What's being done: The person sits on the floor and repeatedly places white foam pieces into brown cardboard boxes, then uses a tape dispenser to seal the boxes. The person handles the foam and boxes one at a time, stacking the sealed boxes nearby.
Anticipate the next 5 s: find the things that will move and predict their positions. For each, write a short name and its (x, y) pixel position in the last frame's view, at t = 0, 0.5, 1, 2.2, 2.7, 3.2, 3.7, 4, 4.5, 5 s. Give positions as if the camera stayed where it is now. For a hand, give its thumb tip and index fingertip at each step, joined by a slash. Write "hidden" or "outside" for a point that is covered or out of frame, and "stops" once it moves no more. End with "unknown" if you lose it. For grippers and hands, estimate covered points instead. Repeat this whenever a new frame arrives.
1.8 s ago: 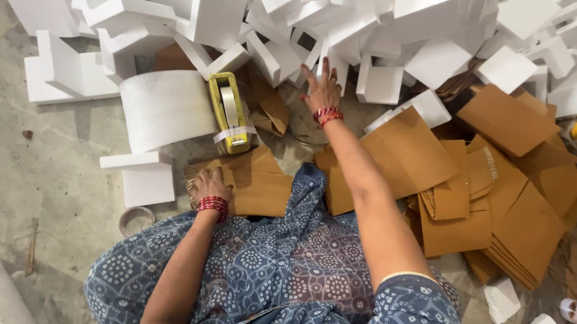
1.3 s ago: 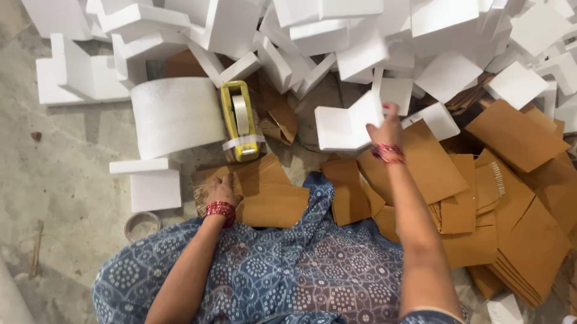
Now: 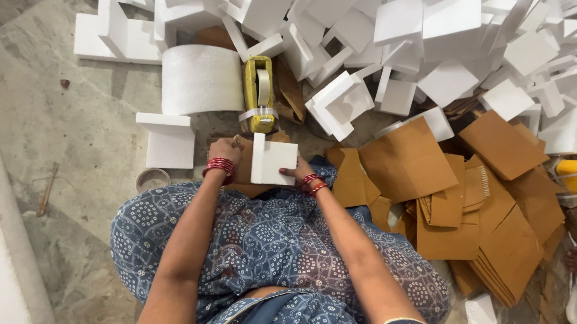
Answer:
white foam corner piece: (272, 161) (271, 165) (263, 169) (265, 163) (264, 158) (267, 163) (238, 173) (264, 148) (264, 151) (266, 146)
folded brown cardboard piece: (349, 178) (349, 178) (349, 178) (349, 178) (341, 161) (355, 168) (261, 169) (256, 173) (259, 173) (262, 169)
creased brown cardboard sheet: (243, 167) (270, 166) hidden hidden hidden hidden hidden hidden hidden hidden
left hand: (241, 144)/(236, 146) (263, 165)/(255, 140) (250, 154)/(267, 139) (247, 144)/(247, 141) (248, 144)/(250, 135) (251, 147)/(255, 139) (258, 146)/(255, 138) (249, 148)/(249, 144) (252, 152)/(251, 143) (253, 145)/(254, 142)
right hand: (279, 171)/(288, 159) (270, 178)/(280, 168) (271, 160)/(267, 135) (331, 142)/(341, 134) (336, 182)/(353, 164) (365, 173)/(373, 170) (270, 172)/(275, 162) (262, 159)/(273, 152) (263, 165)/(275, 151) (269, 160)/(265, 133)

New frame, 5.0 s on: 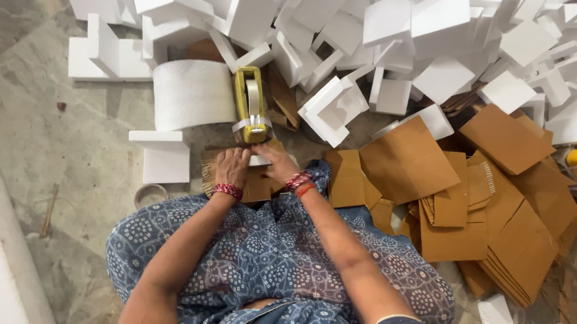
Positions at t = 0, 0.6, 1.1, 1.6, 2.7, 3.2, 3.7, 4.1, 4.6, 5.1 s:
white foam corner piece: (258, 162) (258, 155) (258, 160) (260, 161) (261, 166) (259, 158) (268, 156) (281, 158) (278, 161) (272, 165)
folded brown cardboard piece: (256, 184) (257, 182) (254, 187) (258, 186) (259, 190) (256, 184) (272, 182) (272, 183) (269, 186) (277, 189)
left hand: (244, 163)/(245, 160) (249, 163)/(253, 150) (247, 165)/(253, 154) (249, 170)/(255, 159) (250, 164)/(249, 157) (239, 166)/(239, 154) (265, 164)/(261, 149) (264, 165)/(267, 152) (266, 168)/(262, 157) (266, 173)/(262, 161)
right hand: (262, 175)/(255, 150) (260, 122)/(264, 123) (268, 180)/(270, 182) (271, 163)/(276, 160) (262, 144)/(268, 136) (282, 160)/(278, 139) (257, 120)/(261, 126) (270, 181)/(269, 184) (267, 181)/(272, 178) (258, 141)/(263, 145)

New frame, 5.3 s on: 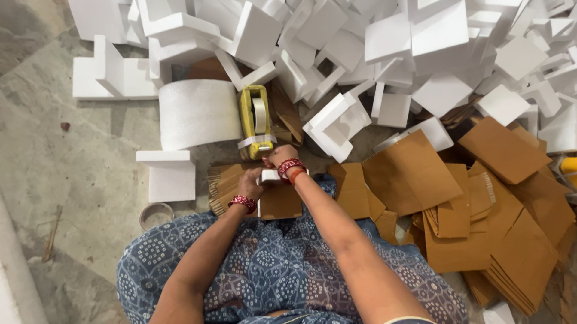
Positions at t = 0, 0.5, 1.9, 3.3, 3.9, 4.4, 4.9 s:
white foam corner piece: (272, 176) (270, 175) (262, 168) (265, 175) (266, 175) (264, 170) (274, 169)
folded brown cardboard piece: (280, 202) (278, 199) (260, 195) (262, 196) (261, 198) (258, 195) (274, 194)
left hand: (268, 183)/(266, 171) (261, 177)/(265, 167) (251, 176)/(257, 162) (256, 180)/(257, 170) (255, 175)/(258, 169) (244, 171)/(248, 164) (267, 176)/(261, 161)
right hand: (261, 155)/(266, 159) (268, 157)/(276, 157) (259, 139)/(261, 142) (258, 151)/(261, 157) (269, 165)/(270, 162) (274, 177)/(276, 159) (260, 130)/(267, 138)

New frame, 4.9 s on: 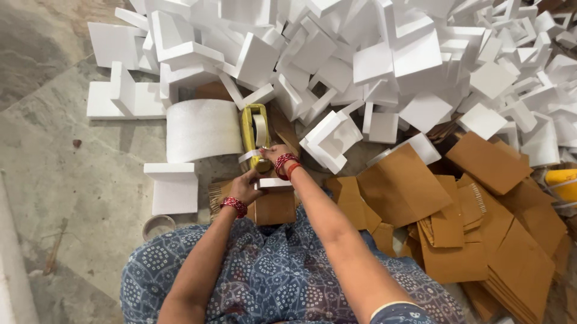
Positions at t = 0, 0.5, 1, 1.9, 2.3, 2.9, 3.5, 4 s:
white foam corner piece: (274, 184) (282, 180) (278, 182) (278, 189) (276, 189) (274, 198) (279, 178) (273, 187)
folded brown cardboard piece: (274, 207) (273, 204) (268, 206) (285, 217) (284, 217) (285, 222) (273, 198) (265, 205)
left hand: (268, 190)/(261, 177) (267, 188)/(271, 173) (266, 189)/(263, 178) (271, 198)/(269, 191) (270, 199)/(262, 192) (269, 202)/(269, 192) (257, 186)/(255, 175) (249, 193)/(254, 180)
right hand: (260, 148)/(266, 156) (270, 203)/(270, 205) (267, 199)/(268, 192) (265, 162)/(266, 167) (264, 177)/(270, 179) (266, 182)/(271, 178) (290, 205)/(297, 171) (270, 152)/(274, 150)

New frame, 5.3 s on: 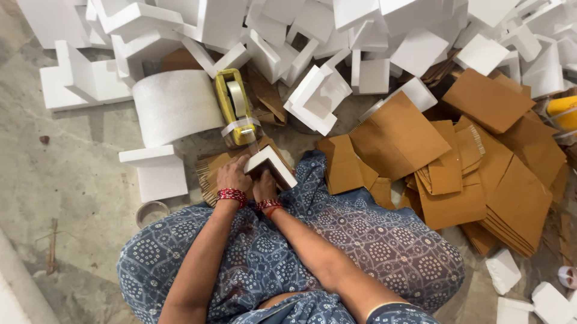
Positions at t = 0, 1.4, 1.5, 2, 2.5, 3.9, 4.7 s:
white foam corner piece: (270, 162) (270, 183) (275, 184) (284, 199) (253, 149) hidden hidden
folded brown cardboard piece: (265, 176) (262, 194) (268, 195) (278, 208) (252, 167) hidden hidden
creased brown cardboard sheet: hidden (254, 171) (255, 171) (272, 174) hidden hidden hidden
white foam corner piece: (311, 103) (311, 103) (311, 103) (311, 103) (311, 103) (311, 103) (274, 165)
left hand: (245, 172)/(248, 154) (247, 187)/(252, 174) (250, 188)/(257, 177) (265, 196)/(276, 187) (239, 173)/(226, 158) (239, 164)/(234, 156) (248, 197)/(249, 178)
right hand: (251, 173)/(258, 168) (253, 166)/(259, 163) (259, 165)/(263, 163) (278, 162)/(283, 145) (301, 152)/(294, 137) (371, 124)/(374, 93) (276, 174)/(274, 149)

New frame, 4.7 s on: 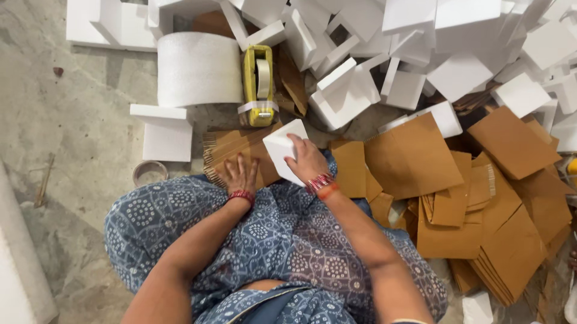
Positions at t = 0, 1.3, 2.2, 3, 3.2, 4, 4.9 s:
white foam corner piece: (287, 151) (274, 148) (280, 143) (284, 140) (281, 142) (282, 143) (273, 146)
creased brown cardboard sheet: (248, 155) (236, 152) (246, 153) (250, 150) (249, 152) (258, 155) (240, 154)
left hand: (249, 177)/(255, 159) (221, 148)/(210, 136) (235, 151)/(228, 145) (225, 136)/(228, 138) (224, 138)/(217, 129) (240, 145)/(239, 151) (216, 150)/(213, 145)
right hand: (286, 160)/(290, 135) (254, 135)/(271, 128) (274, 134)/(283, 128) (283, 132)/(286, 128) (281, 134)/(286, 131) (277, 134)/(284, 129) (263, 139)/(271, 133)

